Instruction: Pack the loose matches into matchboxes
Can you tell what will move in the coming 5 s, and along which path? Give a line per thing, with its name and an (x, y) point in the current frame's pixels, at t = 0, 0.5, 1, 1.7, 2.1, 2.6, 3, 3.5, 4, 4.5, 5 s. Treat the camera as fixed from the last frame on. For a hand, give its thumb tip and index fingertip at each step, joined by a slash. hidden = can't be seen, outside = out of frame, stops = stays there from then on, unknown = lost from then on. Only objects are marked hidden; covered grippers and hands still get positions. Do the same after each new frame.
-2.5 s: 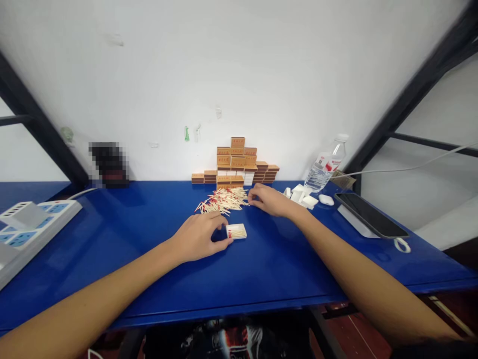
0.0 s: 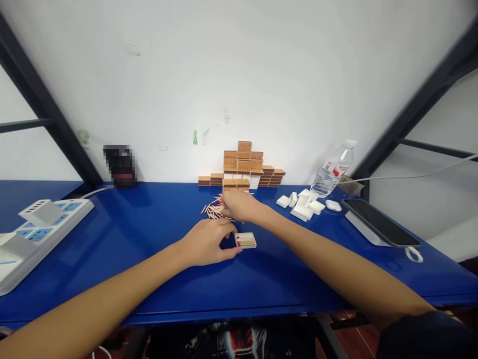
white matchbox tray: (246, 240) (238, 229) stops
left hand: (240, 249)/(235, 239) (234, 236)/(224, 232) (233, 234)/(225, 229) (233, 234)/(226, 228) (232, 234)/(224, 229) (233, 234)/(227, 227) (232, 234)/(223, 230) stops
right hand: (224, 211)/(227, 209) (247, 211)/(253, 214) (244, 224)/(250, 226) (248, 226)/(246, 223) (250, 226)/(252, 229) (242, 228)/(247, 228) (231, 219)/(241, 219) (241, 217)/(242, 220) (245, 218)/(245, 220) (244, 223)/(245, 223) (247, 224)/(251, 227)

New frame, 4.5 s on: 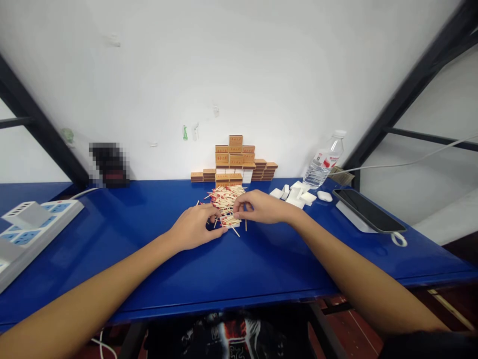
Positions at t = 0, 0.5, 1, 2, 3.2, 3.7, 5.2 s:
red-tipped wooden match: (236, 231) (236, 231) (236, 231) (235, 227) (231, 218) hidden hidden
right hand: (236, 218)/(237, 217) (239, 218)/(244, 220) (236, 214)/(240, 215) (242, 228)/(242, 230) (238, 224)/(240, 226) (235, 221)/(240, 221) (240, 220)/(246, 223)

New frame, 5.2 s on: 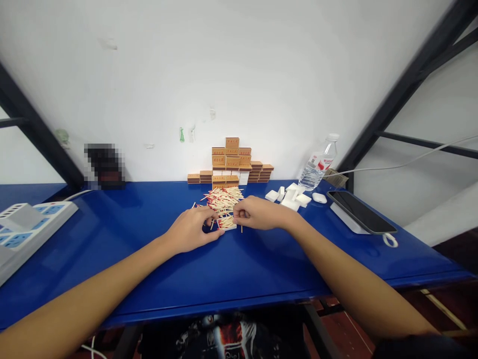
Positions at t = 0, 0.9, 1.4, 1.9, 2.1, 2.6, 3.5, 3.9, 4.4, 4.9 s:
right hand: (236, 222)/(242, 225) (225, 228)/(227, 227) (236, 220)/(237, 221) (236, 223)/(236, 225) (236, 222)/(236, 225) (238, 214)/(240, 217) (233, 224)/(235, 225) (221, 216)/(225, 220) (223, 212)/(226, 216) (232, 216)/(233, 216)

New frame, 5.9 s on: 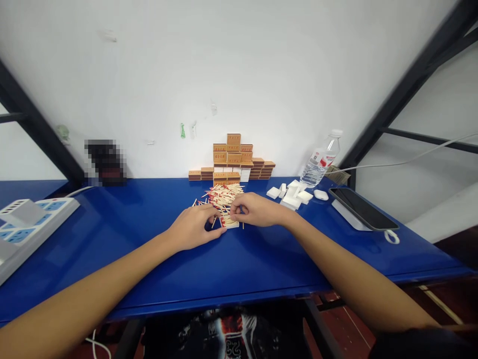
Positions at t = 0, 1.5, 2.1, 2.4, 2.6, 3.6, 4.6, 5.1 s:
white matchbox tray: (229, 221) (230, 220) (232, 223) (232, 220) (232, 223) (217, 203) (225, 217) (224, 215)
red-tipped wooden match: (243, 224) (243, 224) (245, 217) (238, 209) (230, 214) hidden hidden hidden
left hand: (225, 228)/(220, 222) (224, 227)/(220, 220) (226, 229)/(222, 222) (227, 229)/(222, 223) (226, 231)/(222, 224) (212, 211)/(208, 204) (218, 223)/(214, 215) (218, 220)/(214, 213)
right hand: (235, 218)/(236, 221) (239, 210)/(248, 212) (254, 222)/(253, 225) (241, 210)/(241, 211) (238, 218)/(237, 220) (234, 200)/(239, 203) (228, 215)/(228, 217) (231, 214)/(233, 216)

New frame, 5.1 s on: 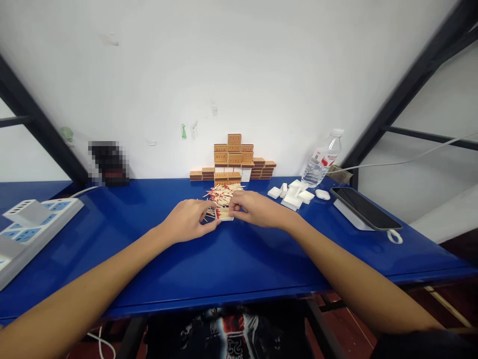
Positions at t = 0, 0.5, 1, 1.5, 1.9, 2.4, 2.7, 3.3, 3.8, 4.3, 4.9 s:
white matchbox tray: (225, 214) (221, 209) (223, 210) (224, 208) (218, 200) (223, 210) (226, 213) (219, 202) (224, 210) (227, 213) (227, 213)
left hand: (219, 220)/(215, 213) (216, 216)/(211, 209) (218, 218)/(213, 211) (218, 216)/(212, 210) (214, 209)/(206, 204) (219, 217)/(211, 213) (220, 219)/(217, 210) (216, 209)/(207, 206) (220, 217)/(216, 209) stops
right hand: (232, 214)/(234, 216) (234, 203)/(239, 207) (237, 202)/(239, 205) (230, 200)/(233, 204) (235, 217)/(238, 218) (234, 206)/(236, 209) (232, 205)/(233, 208) (233, 216)/(237, 217) (232, 204)/(236, 207) (231, 207)/(233, 209) (230, 209)/(234, 212)

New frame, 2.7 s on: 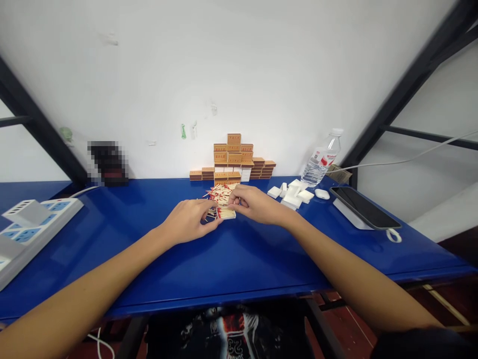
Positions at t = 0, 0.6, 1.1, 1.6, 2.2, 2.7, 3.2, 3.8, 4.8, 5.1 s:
white matchbox tray: (226, 212) (219, 202) (224, 210) (227, 213) (227, 212) (225, 209) (225, 209) (213, 192) (223, 208) (226, 210)
left hand: (220, 219)/(217, 210) (216, 209)/(207, 206) (220, 217)/(216, 209) (221, 219)/(218, 210) (221, 219)/(219, 208) (220, 217)/(217, 207) (220, 217)/(218, 207) (210, 200)/(205, 193) (219, 213)/(215, 206) (223, 217)/(219, 208)
right hand: (232, 205)/(232, 207) (233, 216)/(237, 217) (232, 204)/(236, 207) (230, 207)/(233, 208) (230, 208)/(234, 211) (231, 205)/(233, 209) (231, 207)/(231, 209) (229, 205)/(232, 208) (234, 199)/(236, 202) (230, 206)/(233, 208)

